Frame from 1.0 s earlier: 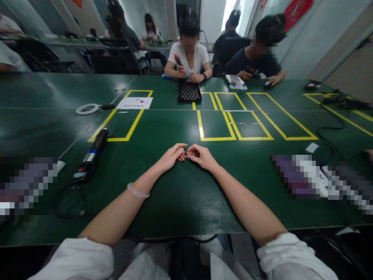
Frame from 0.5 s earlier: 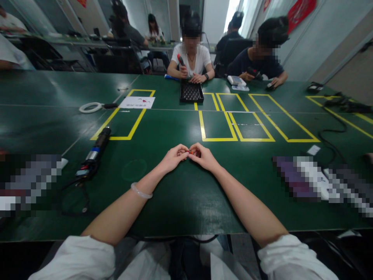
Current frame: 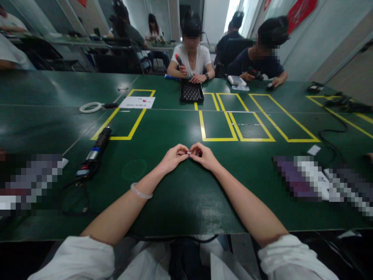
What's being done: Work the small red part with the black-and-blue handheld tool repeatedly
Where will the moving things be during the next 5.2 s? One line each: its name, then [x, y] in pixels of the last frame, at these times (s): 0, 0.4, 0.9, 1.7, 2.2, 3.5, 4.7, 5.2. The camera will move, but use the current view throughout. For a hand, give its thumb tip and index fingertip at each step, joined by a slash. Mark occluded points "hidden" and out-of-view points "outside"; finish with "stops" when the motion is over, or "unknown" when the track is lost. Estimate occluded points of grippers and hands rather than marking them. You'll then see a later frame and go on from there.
black-and-blue electric screwdriver: [95, 152] [95, 152] [95, 152] [118, 146] [178, 141] [188, 140] [89, 156] [81, 158]
left hand: [189, 156]/[188, 153] [190, 156]/[188, 152] [129, 162]/[125, 145] [124, 166]/[116, 152] [180, 161]/[177, 146] [194, 153]/[187, 142] [95, 171]/[82, 161] [88, 174]/[77, 174]
right hand: [190, 156]/[191, 153] [190, 156]/[190, 153] [190, 157]/[190, 153] [190, 156]/[190, 154] [193, 154]/[192, 151] stops

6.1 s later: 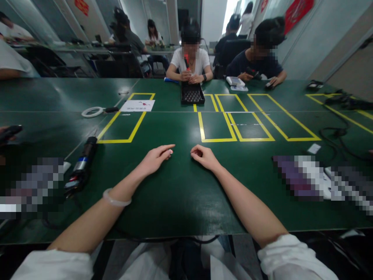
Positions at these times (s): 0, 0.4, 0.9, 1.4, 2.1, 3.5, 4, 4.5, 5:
black-and-blue electric screwdriver: [82, 162] [82, 162] [82, 162] [82, 162] [82, 162] hidden [160, 144] [185, 143] [186, 143]
small red part: [171, 152] [190, 153] [190, 152] [190, 152] [190, 153] [188, 155] [189, 154] stops
left hand: [171, 152]/[175, 146] [189, 148]/[192, 143] [191, 154]/[190, 153] [190, 154]/[189, 152] [190, 156]/[188, 150] unknown

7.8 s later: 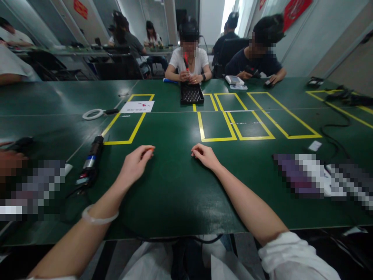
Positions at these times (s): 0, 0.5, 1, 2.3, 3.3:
left hand: [151, 151]/[153, 149] [188, 150]/[191, 144] [189, 154]/[188, 152] stops

